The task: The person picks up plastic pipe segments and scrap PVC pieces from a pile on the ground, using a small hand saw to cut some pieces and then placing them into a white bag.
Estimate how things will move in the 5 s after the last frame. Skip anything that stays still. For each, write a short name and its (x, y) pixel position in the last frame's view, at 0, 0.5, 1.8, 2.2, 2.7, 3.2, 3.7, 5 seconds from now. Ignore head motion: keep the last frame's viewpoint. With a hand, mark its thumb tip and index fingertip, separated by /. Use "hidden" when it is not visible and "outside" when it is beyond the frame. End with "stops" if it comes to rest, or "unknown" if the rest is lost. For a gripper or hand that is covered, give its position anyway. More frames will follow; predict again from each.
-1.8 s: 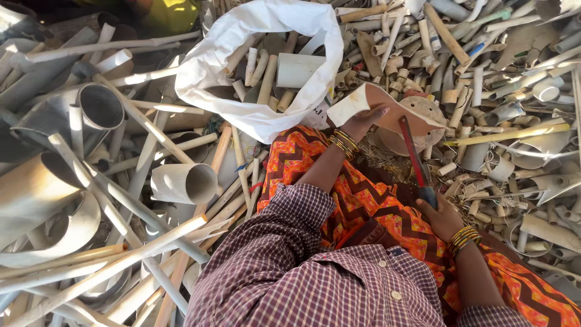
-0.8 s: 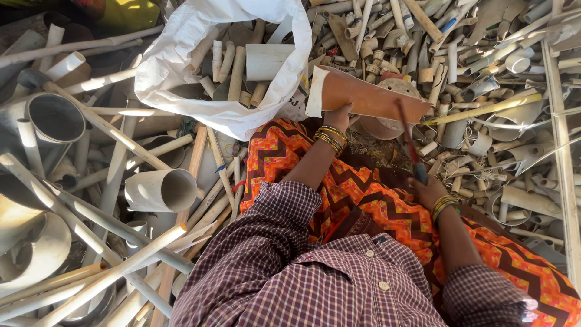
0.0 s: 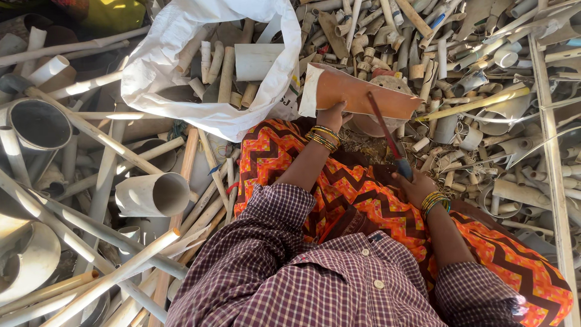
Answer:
red blade with blue handle: (391, 142) (397, 140) (398, 142) (398, 142) (401, 143) (485, 130) (432, 136) (394, 139)
left hand: (344, 100)/(340, 98) (344, 101)/(341, 97) (348, 100)/(347, 99) (349, 100)/(349, 101) (346, 104)/(345, 102) (341, 103)/(339, 101) (349, 104)/(347, 100) (335, 97)/(328, 94)
right hand: (396, 175)/(406, 180) (400, 174)/(408, 183) (396, 175)/(404, 186) (398, 177)/(409, 187) (399, 175)/(408, 185) (447, 164)/(443, 172) (415, 163)/(423, 168) (402, 174)/(406, 180)

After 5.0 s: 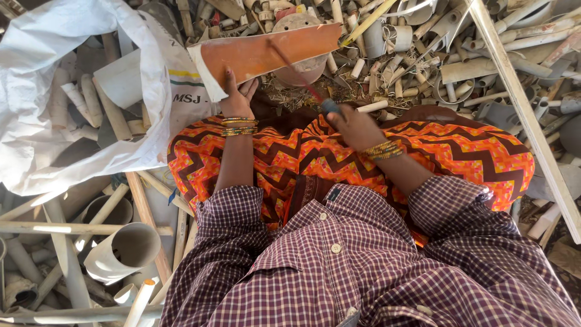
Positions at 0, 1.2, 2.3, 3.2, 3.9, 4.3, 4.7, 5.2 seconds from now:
long orange curved pipe fragment: (268, 53) (283, 61) (366, 54) outside (285, 8) outside outside (281, 1)
red blade with blue handle: (307, 84) (322, 79) (402, 29) (353, 45) (337, 89) (331, 70) (328, 65) (326, 69)
left hand: (229, 70)/(227, 68) (247, 120)/(252, 78) (312, 121)/(328, 87) (309, 76)/(314, 62) (296, 77)/(301, 71) (311, 73)/(311, 68) (305, 79)/(291, 60) (309, 80)/(291, 63)
right hand: (328, 115)/(339, 117) (337, 111)/(348, 115) (394, 45)/(389, 39) (373, 92)/(380, 66) (352, 112)/(353, 80) (351, 115)/(355, 83) (351, 111)/(354, 84) (353, 108)/(355, 85)

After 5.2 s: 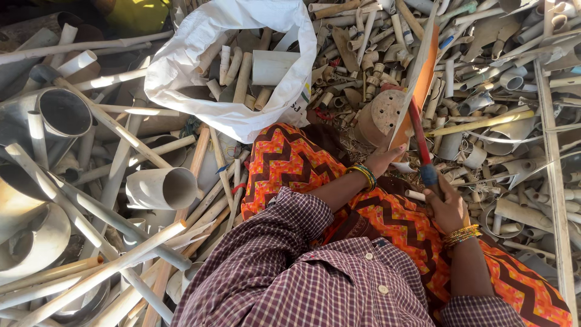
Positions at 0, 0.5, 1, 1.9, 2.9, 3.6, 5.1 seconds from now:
long orange curved pipe fragment: (419, 77) (418, 81) (429, 93) (430, 94) (442, 100) (458, 103) (437, 111)
red blade with blue handle: (422, 145) (424, 143) (438, 145) (438, 142) (444, 146) (463, 139) (446, 143)
left hand: (405, 145)/(394, 124) (407, 149)/(394, 126) (410, 154)/(406, 142) (394, 154)/(399, 150) (399, 158)/(402, 148) (395, 165)/(403, 143) (403, 151)/(406, 139)
right hand: (428, 188)/(439, 171) (428, 189)/(433, 172) (435, 188)/(440, 175) (441, 187)/(455, 175) (445, 186)/(453, 181) (452, 180)/(458, 182) (442, 183)/(446, 186)

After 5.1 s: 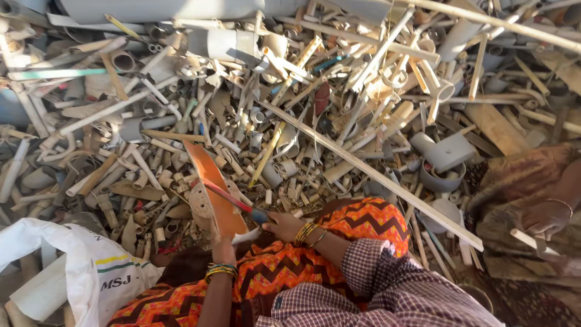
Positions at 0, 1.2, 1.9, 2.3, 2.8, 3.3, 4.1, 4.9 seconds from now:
long orange curved pipe fragment: (216, 189) (206, 193) (202, 196) (208, 191) (198, 186) (205, 192) (202, 192) (191, 198)
red blade with blue handle: (239, 203) (242, 212) (245, 214) (234, 215) (232, 211) (236, 209) (230, 213) (229, 234)
left hand: (228, 231)/(221, 222) (225, 239)/(222, 234) (216, 238)/(218, 237) (226, 245)/(227, 243) (221, 240)/(202, 222) (222, 242)/(204, 223) (220, 240)/(201, 222) (180, 245)/(181, 230)
right hand: (265, 225)/(272, 221) (269, 236)/(271, 234) (264, 235)/(268, 230) (260, 239)/(261, 226) (262, 235)/(270, 233) (262, 232)/(270, 231) (261, 232)/(273, 234) (266, 230)/(266, 226)

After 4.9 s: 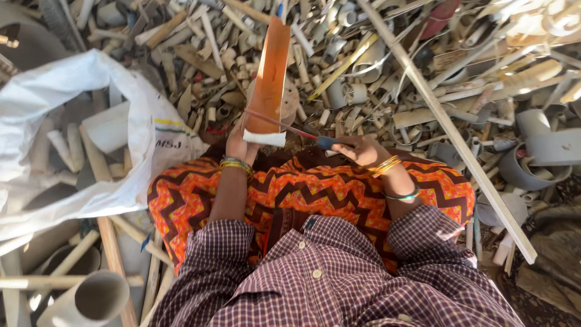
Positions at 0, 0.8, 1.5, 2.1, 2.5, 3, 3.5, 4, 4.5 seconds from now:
long orange curved pipe fragment: (271, 80) (283, 85) (290, 75) (298, 93) (283, 106) (325, 132) (277, 113) (213, 78) (216, 91)
red blade with blue handle: (298, 132) (318, 108) (359, 73) (321, 107) (355, 84) (508, 95) (452, 94) (321, 101) (267, 123)
left hand: (247, 122)/(250, 109) (260, 135)/(260, 108) (271, 137)/(279, 116) (266, 134)/(269, 120) (235, 132)/(242, 120) (233, 148)/(253, 134) (234, 119)/(253, 112) (246, 110)/(266, 107) (231, 108)/(255, 104)
right hand: (336, 144)/(334, 140) (350, 133)/(354, 133) (367, 117)/(371, 116) (340, 136)/(348, 133) (356, 122)/(357, 126) (438, 100)/(445, 100) (398, 104)/(401, 105) (307, 142)/(312, 143) (299, 157)/(299, 132)

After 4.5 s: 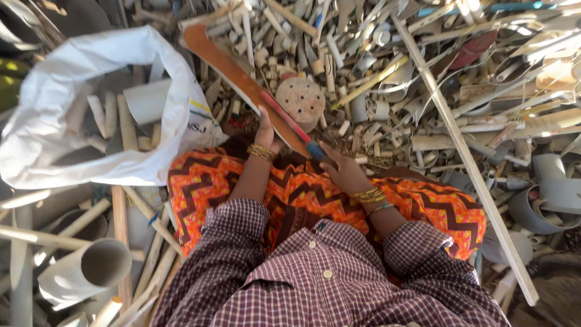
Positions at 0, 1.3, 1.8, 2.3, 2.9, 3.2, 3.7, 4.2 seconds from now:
long orange curved pipe fragment: (249, 90) (257, 91) (257, 93) (250, 98) (258, 104) (256, 106) (260, 97) (260, 94)
red blade with blue handle: (295, 128) (300, 138) (305, 136) (306, 140) (307, 143) (308, 148) (304, 141) (304, 143)
left hand: (262, 109)/(284, 108) (288, 111)/(296, 123) (285, 112)/(291, 123) (280, 114)/(287, 119) (283, 114)/(291, 119) (285, 114)/(291, 123) stops
right hand: (321, 166)/(324, 142) (325, 168)/(326, 150) (328, 168)/(330, 162) (330, 170)/(337, 172) (330, 168)/(338, 168) (330, 170)/(336, 170) (330, 159)/(336, 168) (327, 163)/(331, 166)

